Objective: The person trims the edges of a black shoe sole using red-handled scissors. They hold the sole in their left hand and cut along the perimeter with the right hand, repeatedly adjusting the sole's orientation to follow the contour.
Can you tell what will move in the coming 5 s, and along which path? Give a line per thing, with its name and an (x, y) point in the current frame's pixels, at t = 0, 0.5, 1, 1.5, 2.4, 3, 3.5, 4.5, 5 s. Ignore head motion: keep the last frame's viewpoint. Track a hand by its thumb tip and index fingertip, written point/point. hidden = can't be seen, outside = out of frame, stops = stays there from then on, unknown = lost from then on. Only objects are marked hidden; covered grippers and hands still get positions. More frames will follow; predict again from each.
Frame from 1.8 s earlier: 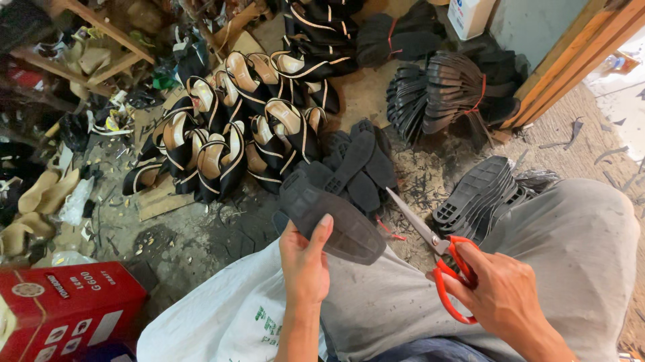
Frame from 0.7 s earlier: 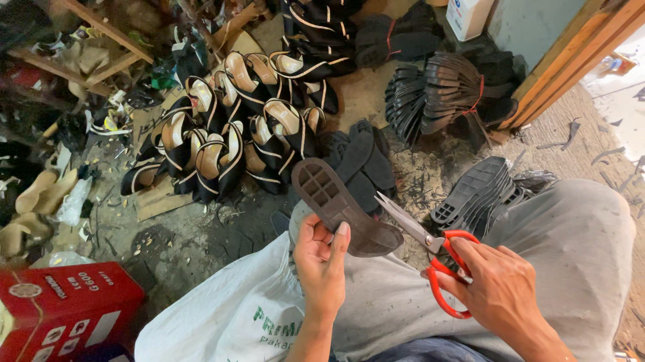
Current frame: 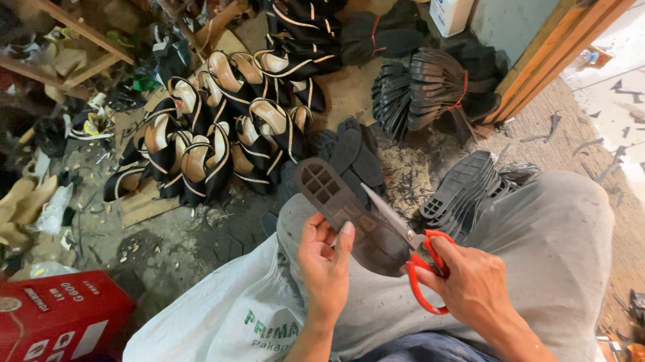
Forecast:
red-handled scissors: (415, 242) (573, 211) (586, 249) (597, 233) (413, 235) (414, 239) (414, 242) stops
black shoe sole: (353, 219) (345, 164) stops
black shoe sole: (457, 183) (457, 183) (458, 188) (471, 195) (331, 224) (335, 227) (346, 230) (353, 248) (354, 247)
left hand: (347, 227)/(335, 212) (358, 178)/(339, 159) (457, 193)/(429, 176) (481, 213)/(466, 191) (348, 222)/(337, 209) (344, 225)/(338, 214) (346, 232)/(337, 213) (349, 239)/(340, 214) (349, 240)/(337, 207)
right hand: (409, 270)/(434, 249) (557, 220)/(540, 218) (565, 253)/(572, 242) (570, 239)/(573, 237) (410, 262)/(431, 228) (413, 270)/(433, 242) (415, 270)/(433, 240) (407, 274)/(428, 244) (411, 278)/(432, 248)

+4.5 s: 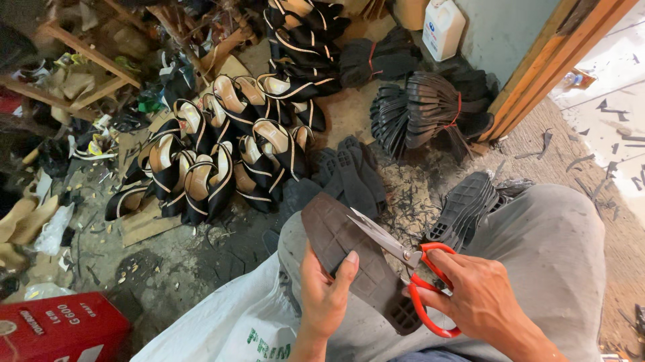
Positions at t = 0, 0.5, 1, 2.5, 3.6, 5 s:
red-handled scissors: (412, 259) (415, 261) (416, 254) (428, 251) (443, 245) (410, 260)
black shoe sole: (358, 261) (359, 260) (368, 263) (354, 282) (341, 297) (300, 229)
left hand: (352, 255)/(342, 230) (352, 255)/(340, 223) (363, 262)/(351, 226) (342, 257)/(355, 223) (347, 269)/(359, 238) (347, 242)/(309, 204)
right hand: (410, 290)/(430, 259) (415, 294)/(434, 263) (416, 288)/(437, 256) (432, 284)/(448, 252) (465, 271)/(472, 233) (408, 293)/(429, 258)

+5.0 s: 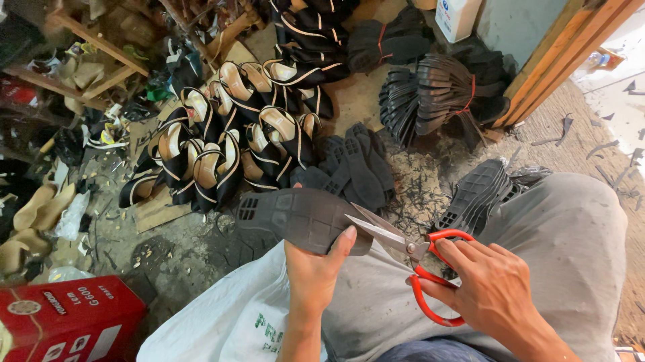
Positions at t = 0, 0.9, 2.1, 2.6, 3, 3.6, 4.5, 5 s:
red-handled scissors: (417, 249) (416, 247) (412, 249) (417, 251) (417, 246) (431, 249) (423, 245) (423, 242)
black shoe sole: (304, 218) (319, 222) (322, 215) (318, 212) (328, 214) (350, 229) (347, 260) (344, 269)
left hand: (353, 231)/(315, 192) (362, 241)/(310, 188) (358, 241)/(337, 213) (340, 228)/(315, 200) (351, 233)/(323, 201) (344, 235)/(329, 209) (347, 234)/(344, 210) (355, 243)/(355, 217)
right hand: (414, 282)/(437, 247) (416, 276)/(437, 249) (411, 283)/(434, 249) (413, 281)/(438, 252) (415, 277)/(436, 247) (424, 277)/(446, 248) (424, 279)/(445, 248) (424, 271)/(442, 237)

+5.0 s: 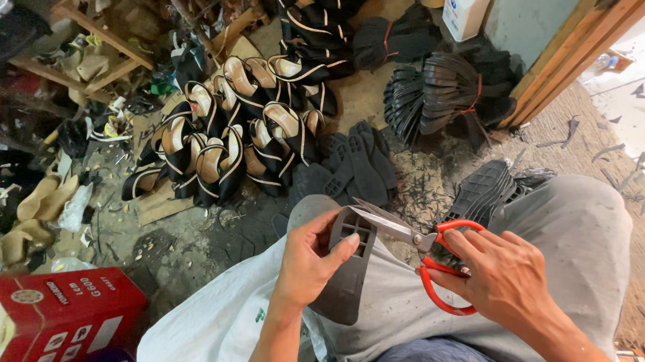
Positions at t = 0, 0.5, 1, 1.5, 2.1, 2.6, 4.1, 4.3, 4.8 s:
red-handled scissors: (424, 241) (430, 249) (483, 225) (433, 247) (423, 248) (419, 246) (422, 239) (419, 233) (476, 213)
black shoe sole: (345, 266) (334, 274) (316, 223) (316, 214) (311, 202) (329, 203) (344, 210) (345, 210) (371, 206)
left hand: (356, 241)/(357, 215) (352, 257)/(364, 231) (275, 197)/(266, 180) (355, 219)/(321, 191) (354, 230)/(311, 177) (369, 248)/(345, 198) (351, 228)/(339, 212) (360, 233)/(348, 215) (370, 216)/(359, 198)
right hand: (425, 270)/(444, 237) (442, 280)/(454, 244) (480, 254)/(502, 228) (425, 276)/(447, 249) (422, 279)/(445, 250) (424, 279)/(437, 240) (426, 270)/(443, 240) (423, 265)/(442, 236) (474, 239)/(491, 231)

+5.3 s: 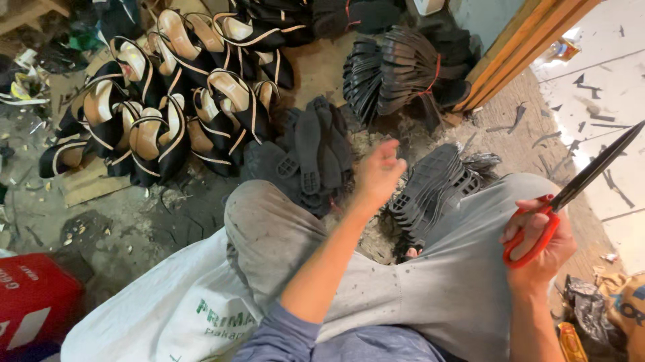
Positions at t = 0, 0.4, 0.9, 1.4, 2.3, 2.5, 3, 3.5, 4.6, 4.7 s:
red-handled scissors: (553, 205) (586, 237) (557, 220) (398, 224) (388, 226) (388, 228) (386, 230) (384, 231) (382, 222) (383, 224)
black shoe sole: (425, 178) (428, 176) (427, 176) (276, 205) (315, 231) (318, 237) (318, 244) (318, 246) (328, 253) (327, 258)
left hand: (407, 158)/(397, 137) (434, 197)/(403, 177) (436, 206)/(428, 187) (305, 199)/(307, 197) (323, 216)/(320, 202) (322, 216)/(318, 201) (319, 219)/(312, 203) (315, 216)/(309, 199) (330, 229)/(325, 212) (327, 230)/(323, 210)
right hand: (538, 213)/(520, 209) (565, 238)/(550, 233) (538, 222)/(535, 221) (392, 248)/(409, 224) (385, 257)/(409, 225) (385, 259)/(407, 227) (380, 260)/(406, 228) (381, 263)/(405, 233) (380, 255)/(404, 226) (379, 254)/(402, 223)

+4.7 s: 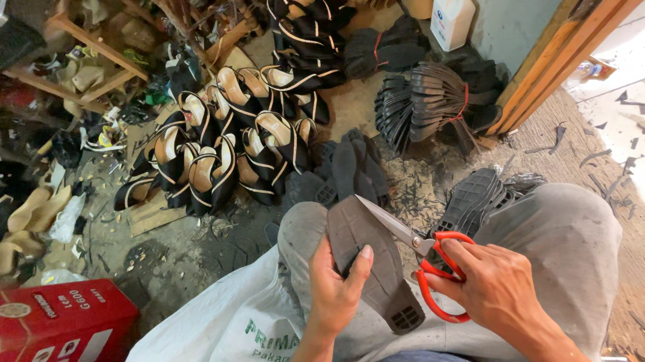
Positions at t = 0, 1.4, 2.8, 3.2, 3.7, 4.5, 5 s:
red-handled scissors: (423, 246) (438, 253) (448, 250) (423, 256) (425, 253) (421, 247) (425, 251)
black shoe sole: (373, 262) (342, 293) (315, 210) (293, 224) (312, 223) (325, 227) (321, 224)
left hand: (367, 250)/(362, 231) (344, 284)/(360, 237) (345, 236)/(325, 206) (347, 234)/(313, 219) (357, 239)/(327, 223) (370, 253)/(348, 226) (350, 239)/(329, 221)
right hand: (421, 277)/(443, 246) (458, 287)/(461, 244) (441, 273)/(461, 262) (422, 289)/(437, 254) (420, 284)/(443, 251) (418, 279)/(444, 249) (425, 282)/(446, 247)

